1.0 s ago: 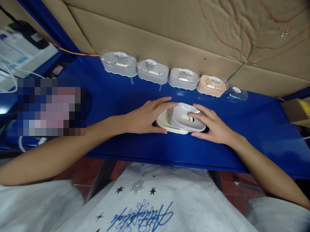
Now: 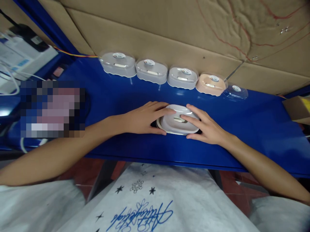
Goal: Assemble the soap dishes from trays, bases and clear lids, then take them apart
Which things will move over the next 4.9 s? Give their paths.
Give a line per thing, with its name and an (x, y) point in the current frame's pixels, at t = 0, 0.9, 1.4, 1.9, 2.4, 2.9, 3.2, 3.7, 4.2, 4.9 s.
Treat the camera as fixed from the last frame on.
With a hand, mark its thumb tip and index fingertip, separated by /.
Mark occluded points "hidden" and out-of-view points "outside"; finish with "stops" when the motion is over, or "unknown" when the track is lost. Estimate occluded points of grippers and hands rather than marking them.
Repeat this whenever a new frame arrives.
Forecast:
cream soap dish base: (161, 124) (177, 131) hidden hidden hidden hidden hidden hidden hidden hidden
smartphone with pink screen: (55, 112) (55, 112) (55, 112) (55, 112) (55, 112) (62, 105) (65, 102) (108, 106) (107, 104) (101, 110)
left hand: (166, 134)/(175, 112) (165, 132)/(172, 113) (162, 132)/(173, 116) (163, 129)/(173, 116) (146, 114)/(152, 87) unknown
right hand: (187, 137)/(181, 115) (188, 136)/(182, 113) (188, 136)/(184, 111) (188, 135)/(184, 111) (189, 133)/(185, 110) (188, 131)/(184, 110) (188, 131)/(184, 109) (189, 130)/(185, 111) (189, 130)/(185, 111) (230, 96)/(238, 86)

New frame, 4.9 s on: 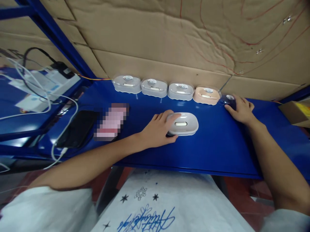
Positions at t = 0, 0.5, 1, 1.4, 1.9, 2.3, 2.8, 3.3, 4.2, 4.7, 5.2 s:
lilac slotted soap tray: (182, 124) (182, 125) (183, 128) (184, 130) (184, 130) (184, 131) (204, 129) (217, 119) (241, 102) (269, 107) (269, 107)
clear lid with sticker: (231, 101) (231, 102) (196, 120) (186, 127) (185, 127) (184, 128) (205, 126) (219, 116) (242, 99) (270, 104) (270, 104)
lilac slotted soap tray: (127, 85) (127, 85) (127, 85) (127, 85) (127, 85) (127, 85) (127, 85) (127, 85) (129, 87) (152, 96) (162, 95)
clear lid with sticker: (127, 81) (127, 81) (127, 81) (127, 81) (127, 81) (127, 81) (127, 81) (127, 81) (130, 82) (154, 92) (164, 91)
lilac slotted soap tray: (154, 89) (154, 89) (154, 89) (154, 89) (154, 89) (154, 89) (154, 89) (154, 89) (154, 89) (180, 96) (190, 95)
clear lid with sticker: (154, 84) (154, 84) (154, 84) (154, 84) (154, 84) (154, 84) (154, 84) (154, 84) (154, 84) (181, 91) (190, 92)
lilac soap tray on base: (181, 92) (181, 92) (181, 92) (181, 92) (181, 92) (181, 92) (181, 92) (181, 92) (181, 92) (207, 96) (215, 97)
clear lid with sticker: (181, 88) (181, 88) (181, 88) (181, 88) (181, 88) (181, 88) (181, 88) (181, 88) (181, 88) (208, 92) (216, 93)
peach soap dish with clear lid: (207, 95) (207, 95) (207, 95) (207, 95) (207, 95) (207, 95) (207, 95) (207, 95) (207, 95) (234, 98) (241, 99)
left hand: (174, 135)/(179, 116) (173, 137)/(179, 115) (176, 142)/(179, 109) (178, 145)/(181, 112) (179, 146)/(183, 114) (179, 146)/(185, 117) (179, 144)/(185, 121) (176, 141)/(184, 125) (134, 81)/(126, 78) (149, 100)/(150, 88) (159, 99)/(160, 87)
right hand: (225, 104)/(232, 95) (224, 106)/(236, 96) (193, 135)/(197, 107) (184, 142)/(185, 117) (183, 144)/(183, 118) (184, 144)/(182, 119) (209, 141)/(201, 119) unknown

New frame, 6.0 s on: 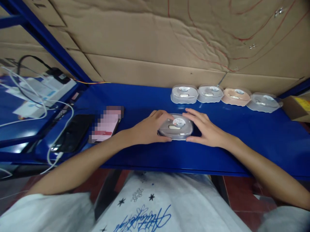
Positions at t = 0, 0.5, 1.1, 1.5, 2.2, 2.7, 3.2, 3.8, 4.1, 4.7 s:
cream soap dish base: hidden hidden hidden hidden hidden hidden hidden (177, 139) (178, 133) (177, 133)
lilac slotted soap tray: (175, 128) (181, 134) (179, 134) (179, 132) (178, 132) (178, 132) (179, 131) (177, 120) (156, 107) (153, 103)
clear lid with sticker: (176, 125) (184, 129) (167, 107) (153, 100) (149, 91) stops
left hand: (170, 141)/(174, 121) (176, 150)/(181, 114) (167, 117)/(162, 98) (152, 107)/(149, 98) (162, 114)/(160, 107) (172, 149)/(181, 119) (171, 146)/(179, 119) (171, 135)/(173, 113) (154, 117)/(154, 100) (145, 110)/(147, 99)
right hand: (186, 140)/(181, 115) (188, 143)/(185, 122) (186, 144)/(184, 115) (186, 141)/(180, 120) (187, 139)/(178, 122) (185, 146)/(178, 127) (187, 142)/(180, 130) (188, 140)/(187, 115) (185, 143)/(178, 125) (188, 137)/(193, 136)

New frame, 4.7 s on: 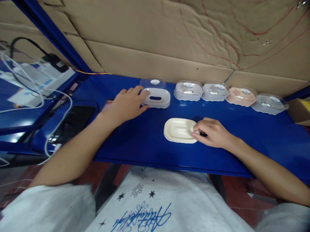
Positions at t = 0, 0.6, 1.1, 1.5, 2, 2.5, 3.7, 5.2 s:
cream soap dish base: (181, 130) (156, 120) (151, 117) (151, 117) (150, 116) (148, 117) stops
lilac slotted soap tray: (188, 92) (188, 92) (188, 92) (188, 92) (187, 91) (184, 102) (198, 146) (184, 138)
clear lid with sticker: (188, 88) (188, 88) (188, 88) (188, 88) (187, 87) (184, 98) (204, 114) (181, 90)
left hand: (147, 105)/(149, 93) (163, 130)/(172, 127) (159, 127)/(165, 129) (166, 127)/(167, 124) (167, 126)/(169, 124) (169, 127)/(172, 123) (174, 148)/(189, 134) (172, 152)/(181, 131)
right hand: (191, 134)/(196, 134) (189, 135)/(182, 129) (191, 128)/(186, 120) (201, 113)/(198, 102) (191, 92)/(192, 80) (189, 113)/(189, 91) (208, 126)/(205, 109) (186, 154)/(177, 129)

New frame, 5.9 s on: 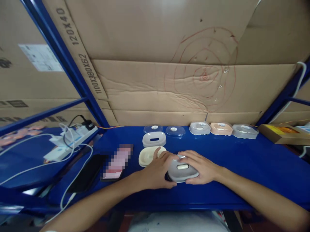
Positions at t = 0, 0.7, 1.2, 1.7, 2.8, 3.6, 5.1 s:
cream soap dish base: hidden (184, 170) (182, 165) (182, 161) (180, 158) stops
lilac slotted soap tray: (183, 168) (189, 143) (187, 139) (175, 140) stops
lilac soap tray on base: (200, 130) (200, 130) (200, 130) (200, 130) (198, 130) (195, 130) (193, 132)
clear lid with sticker: (200, 126) (200, 126) (200, 126) (200, 126) (199, 127) (194, 128) (194, 129)
left hand: (174, 188)/(179, 160) (178, 188)/(179, 155) (177, 181)/(178, 162) (174, 173)/(176, 159) (171, 166)/(173, 159) (164, 149)/(166, 146) (174, 173)/(174, 176)
right hand: (187, 185)/(179, 164) (188, 152)/(188, 140) (191, 146)/(192, 137) (192, 144)/(188, 138) (202, 134)/(205, 126) (206, 136)/(209, 131) (193, 139)/(198, 128)

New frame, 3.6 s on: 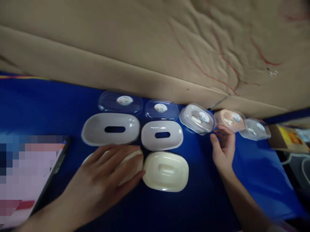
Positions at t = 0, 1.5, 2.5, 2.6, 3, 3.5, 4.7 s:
lilac soap tray on base: (197, 121) (199, 126) (201, 127) (202, 126) (202, 129) (204, 130) (199, 131)
clear lid with sticker: (199, 117) (201, 121) (203, 122) (204, 121) (203, 124) (205, 125) (198, 126)
left hand: (140, 164)/(144, 158) (151, 210)/(151, 208) (150, 205)/(147, 202) (149, 205)/(147, 203) (148, 205)/(147, 202) (152, 191)/(160, 183) (148, 179)/(150, 174)
right hand: (212, 135)/(218, 127) (190, 133)/(202, 115) (193, 134)/(204, 120) (194, 133)/(205, 120) (197, 132)/(209, 119) (195, 134)/(209, 122) (191, 136)/(203, 117)

